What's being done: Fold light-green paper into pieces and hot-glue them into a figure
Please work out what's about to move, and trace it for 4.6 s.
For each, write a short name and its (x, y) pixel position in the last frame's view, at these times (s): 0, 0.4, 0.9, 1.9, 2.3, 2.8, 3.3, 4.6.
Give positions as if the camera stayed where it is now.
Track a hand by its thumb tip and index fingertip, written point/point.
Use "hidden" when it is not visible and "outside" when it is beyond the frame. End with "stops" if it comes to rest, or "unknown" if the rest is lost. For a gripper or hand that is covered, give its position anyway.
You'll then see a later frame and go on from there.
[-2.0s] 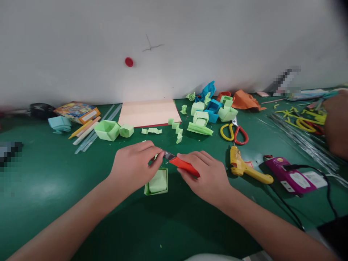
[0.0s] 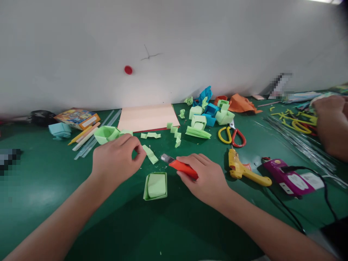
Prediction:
red utility knife: (180, 166) (180, 168) (187, 159) (190, 159) (188, 162) (183, 159) (190, 158) (185, 160)
light-green nested paper box: (156, 186) (156, 186) (156, 186) (156, 186) (156, 186) (163, 192) stops
left hand: (138, 146)/(135, 154) (161, 157)/(159, 161) (152, 155)/(150, 162) (83, 160)/(84, 157) (111, 163)/(116, 155) (152, 175)/(163, 172) (151, 173)/(154, 175) (149, 175)/(154, 176)
right hand: (181, 169)/(177, 160) (180, 171)/(176, 161) (187, 163)/(184, 154) (190, 163)/(187, 154) (188, 166)/(185, 157) (187, 160)/(182, 160) (191, 171)/(182, 155) (191, 163)/(181, 157)

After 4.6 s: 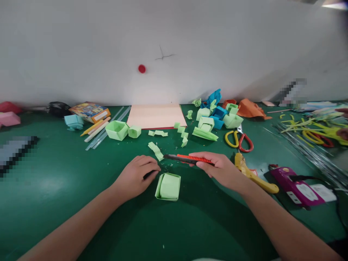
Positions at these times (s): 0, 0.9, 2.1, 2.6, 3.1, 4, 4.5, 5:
red utility knife: (191, 158) (250, 179) (245, 148) (224, 153) (222, 154) (216, 165) (234, 171) (243, 166)
left hand: (156, 170)/(160, 171) (158, 170)/(160, 170) (191, 170)/(202, 164) (187, 164)/(177, 161) (179, 155)/(191, 155) (179, 155)/(191, 155) (179, 155)/(190, 155) (178, 155)/(187, 154)
right hand: (197, 162)/(188, 156) (251, 183)/(240, 176) (246, 153)/(239, 144) (227, 157)/(220, 151) (224, 158)/(218, 152) (220, 170)/(211, 164) (236, 172)/(229, 170) (247, 169)/(237, 166)

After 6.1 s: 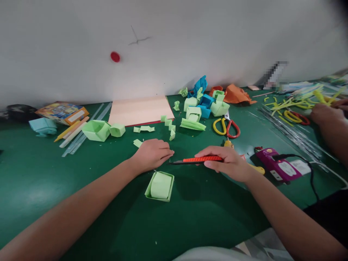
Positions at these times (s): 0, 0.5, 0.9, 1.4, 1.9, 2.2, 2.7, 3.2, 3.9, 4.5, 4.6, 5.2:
red utility knife: (199, 159) (215, 159) (226, 158) (228, 152) (223, 147) (208, 155) (206, 156) (209, 157) (209, 148) (205, 146) (205, 145) (196, 155)
left hand: (173, 154)/(171, 154) (172, 154)/(171, 154) (171, 151)/(171, 153) (157, 134)/(160, 135) (167, 147)/(174, 141) (171, 155)/(177, 153) (170, 152)/(171, 152) (159, 141)/(159, 143) (143, 137)/(143, 139) (121, 152)/(122, 155) stops
right hand: (202, 163)/(195, 159) (217, 162)/(210, 160) (228, 160)/(222, 158) (231, 155)/(224, 152) (226, 151)/(219, 146) (211, 159)/(203, 154) (210, 160)/(202, 154) (210, 162)/(205, 157) (214, 157)/(205, 147) (211, 155)/(206, 147) (210, 152)/(205, 145) (205, 156)/(193, 151)

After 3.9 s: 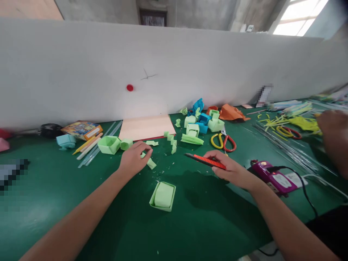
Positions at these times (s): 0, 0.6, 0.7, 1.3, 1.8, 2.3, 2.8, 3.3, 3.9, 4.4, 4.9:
red utility knife: (207, 160) (204, 158) (203, 157) (195, 167) (199, 161) (199, 161) (199, 161) (201, 164) stops
light-green nested paper box: (163, 196) (163, 196) (163, 196) (163, 196) (163, 196) (163, 196) (163, 196) (163, 196) (151, 172) (152, 178) (155, 173)
light-green folded paper strip: (149, 161) (149, 161) (149, 161) (149, 161) (149, 161) (146, 161) (138, 166) (137, 164) (141, 145) (144, 147) (141, 148)
left hand: (149, 150)/(149, 152) (131, 163)/(131, 166) (131, 164)/(130, 166) (131, 163)/(130, 165) (136, 166)/(141, 156) (136, 166)/(141, 160) (137, 166)/(133, 164) (136, 164)/(134, 160) (138, 146)/(134, 145) (142, 147)/(141, 146) (141, 149)/(139, 147)
right hand: (211, 168)/(203, 159) (209, 167)/(204, 159) (207, 164)/(203, 158) (203, 166)/(193, 163) (203, 166)/(195, 161) (203, 169)/(194, 163) (202, 168)/(195, 162) (162, 225)/(164, 174) (154, 181)/(152, 153) (157, 179)/(151, 158) (156, 182)/(153, 160)

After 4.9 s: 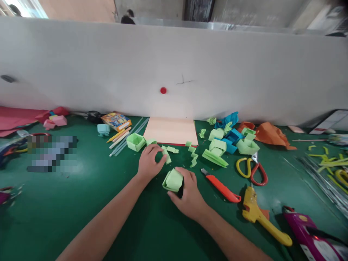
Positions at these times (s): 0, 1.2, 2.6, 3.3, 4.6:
light-green nested paper box: (173, 181) (178, 178) (177, 181) (177, 183) (180, 185)
yellow hot glue gun: (253, 208) (253, 208) (274, 208) (207, 180) (202, 174)
light-green folded paper strip: (166, 154) (162, 161) stops
left hand: (165, 155)/(164, 152) (180, 186)/(179, 169) (178, 188)/(175, 173) (178, 189)/(177, 172) (180, 197)/(184, 178)
right hand: (173, 192)/(175, 171) (184, 195)/(195, 170) (254, 210)/(265, 205) (196, 187)/(192, 179) (193, 186)/(190, 178)

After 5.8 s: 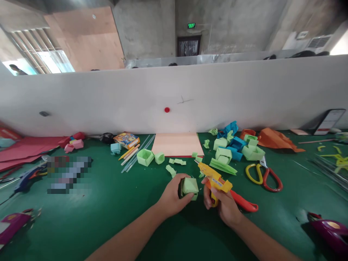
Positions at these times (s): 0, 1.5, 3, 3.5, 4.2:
yellow hot glue gun: (215, 178) (215, 190) (213, 189) (215, 190) (212, 191)
right hand: (211, 187)/(202, 182) (214, 199)/(209, 201) (213, 198)/(203, 199) (214, 199)/(205, 200) (212, 199)/(206, 205)

